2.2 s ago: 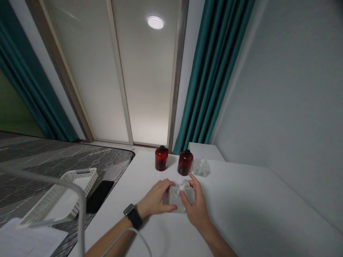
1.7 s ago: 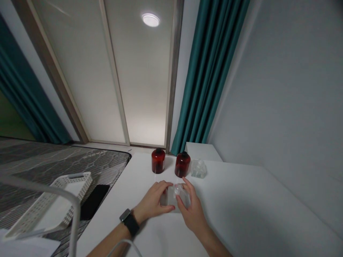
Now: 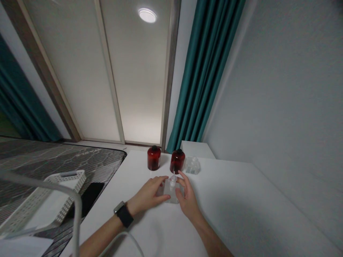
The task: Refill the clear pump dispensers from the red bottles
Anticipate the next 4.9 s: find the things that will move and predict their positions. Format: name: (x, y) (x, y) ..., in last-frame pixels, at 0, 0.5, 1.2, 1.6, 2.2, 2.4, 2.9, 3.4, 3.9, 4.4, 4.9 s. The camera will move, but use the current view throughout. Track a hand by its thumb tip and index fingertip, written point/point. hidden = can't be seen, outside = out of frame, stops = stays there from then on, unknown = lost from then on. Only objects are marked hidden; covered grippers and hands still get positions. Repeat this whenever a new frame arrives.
clear square pump dispenser: (172, 189) (170, 189) (172, 188) (172, 188) (171, 188) (171, 188) (170, 187) (170, 186) (164, 189) (166, 188) (167, 187)
left hand: (169, 198)/(170, 179) (167, 195)/(168, 178) (168, 195)/(169, 177) (169, 195)/(169, 177) (169, 196)/(168, 178) (168, 196)/(169, 178) (168, 194)/(168, 177) (169, 190)/(170, 182) (170, 187)/(161, 187) (167, 185)/(165, 182) (168, 194)/(169, 184)
right hand: (176, 187)/(178, 172) (168, 183)/(172, 163) (176, 187)/(179, 170) (176, 185)/(179, 168) (171, 184)/(176, 169) (173, 185)/(175, 170) (173, 183)/(176, 168) (166, 196)/(176, 169) (165, 197)/(173, 169) (161, 200)/(174, 170) (164, 197)/(175, 169)

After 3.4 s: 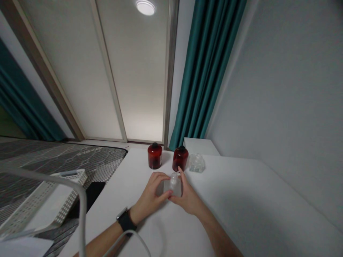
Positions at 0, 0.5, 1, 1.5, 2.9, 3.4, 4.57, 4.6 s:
clear square pump dispenser: (173, 186) (166, 189) (167, 189) (169, 187) (169, 188) (170, 187) (199, 174) (199, 174)
left hand: (171, 190)/(172, 181) (172, 188)/(162, 187) (169, 186)/(166, 182) (170, 194)/(171, 184) (169, 194)/(170, 183) (162, 194)/(167, 178) (168, 195)/(174, 189) (168, 195)/(174, 189)
right hand: (168, 197)/(178, 167) (167, 198)/(174, 168) (163, 201)/(176, 168) (166, 198)/(178, 168) (170, 184)/(169, 174) (171, 199)/(175, 172) (205, 173)/(210, 163) (206, 172)/(211, 163)

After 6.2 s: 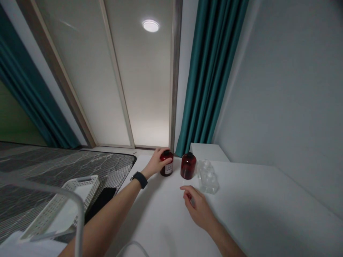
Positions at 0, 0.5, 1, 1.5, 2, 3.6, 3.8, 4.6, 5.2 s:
red bottle with black cap: (167, 163) (162, 168) (160, 171) (160, 170) (158, 168) (145, 156) (143, 154) (142, 153) (142, 152)
red bottle with black cap: (188, 166) (188, 166) (187, 167) (179, 171) (172, 171) (157, 156) (155, 155) stops
left hand: (170, 158)/(170, 149) (164, 164)/(167, 153) (163, 166)/(166, 155) (162, 167)/(166, 155) (160, 165)/(163, 154) (143, 167)/(141, 159) (142, 165)/(141, 158) stops
right hand: (186, 196)/(180, 191) (193, 175)/(188, 166) (186, 154)/(189, 152) (183, 160)/(177, 158) (175, 159)/(174, 158) (156, 168)/(160, 159) (155, 166)/(158, 157) (153, 165)/(157, 154) (154, 165)/(157, 152)

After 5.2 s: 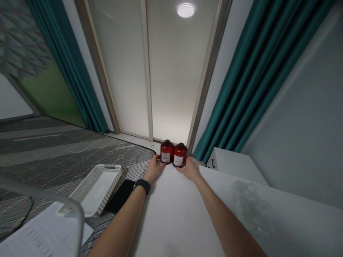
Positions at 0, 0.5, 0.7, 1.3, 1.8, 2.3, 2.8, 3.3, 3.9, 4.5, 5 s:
clear square pump dispenser: (257, 218) (257, 218) (257, 218) (257, 218) (257, 218) (268, 221) (298, 220) (295, 199) (289, 194) stops
clear square pump dispenser: (245, 194) (245, 194) (245, 194) (245, 194) (245, 194) (249, 193) (269, 199) (269, 189) (265, 184) stops
left hand: (164, 163)/(162, 157) (163, 164)/(159, 157) (162, 162)/(161, 161) (209, 200)/(211, 203) (237, 198)/(247, 184) (243, 199)/(250, 187) (266, 207)/(270, 193) (266, 199)/(268, 181) (262, 193)/(264, 174) (265, 194)/(265, 173) (266, 194)/(266, 174)

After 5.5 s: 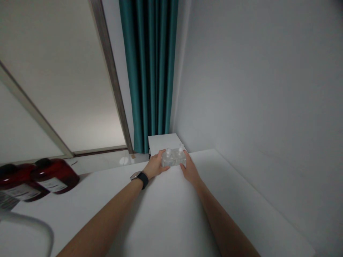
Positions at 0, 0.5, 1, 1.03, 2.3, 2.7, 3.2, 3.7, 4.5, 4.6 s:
left hand: (168, 167)/(166, 150) (167, 170)/(162, 148) (154, 175)/(156, 163) (151, 177)/(155, 166) (99, 236)/(103, 239) (100, 237)/(105, 239) (97, 240)/(104, 239) (97, 240)/(102, 241) (98, 241)/(102, 243) (99, 245)/(104, 246)
right hand: (181, 163)/(183, 150) (183, 163)/(186, 150) (176, 169)/(175, 156) (174, 170)/(174, 158) (118, 227)/(111, 227) (112, 235)/(103, 237) (108, 244)/(95, 246) (108, 244)/(95, 246) (110, 242)/(99, 246) (111, 242)/(101, 248)

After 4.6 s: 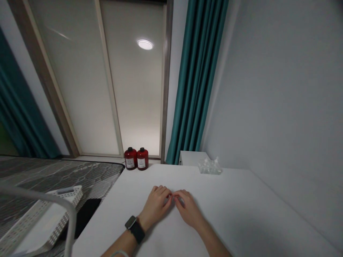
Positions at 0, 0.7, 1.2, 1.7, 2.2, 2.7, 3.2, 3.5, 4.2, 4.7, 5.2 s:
red bottle with black cap: (143, 159) (143, 159) (143, 159) (141, 161) (147, 169) (162, 192) (175, 194) (176, 198) (177, 197) (178, 198) (179, 200)
left hand: (170, 198)/(172, 200) (150, 190)/(154, 191) (142, 185)/(144, 175) (138, 183)/(141, 174) (142, 180)/(135, 168) (165, 201)/(160, 179) (175, 207)/(174, 183) (175, 210)/(174, 186) (177, 209)/(177, 188) (179, 211)/(178, 188) (180, 214)/(178, 190)
right hand: (176, 198)/(171, 199) (169, 202)/(162, 200) (148, 165)/(146, 160) (140, 151)/(140, 150) (145, 159)/(147, 158) (161, 184)/(164, 183) (178, 188)/(177, 183) (184, 190)/(183, 181) (187, 197)/(187, 185) (186, 198)/(185, 185) (179, 196)/(181, 188)

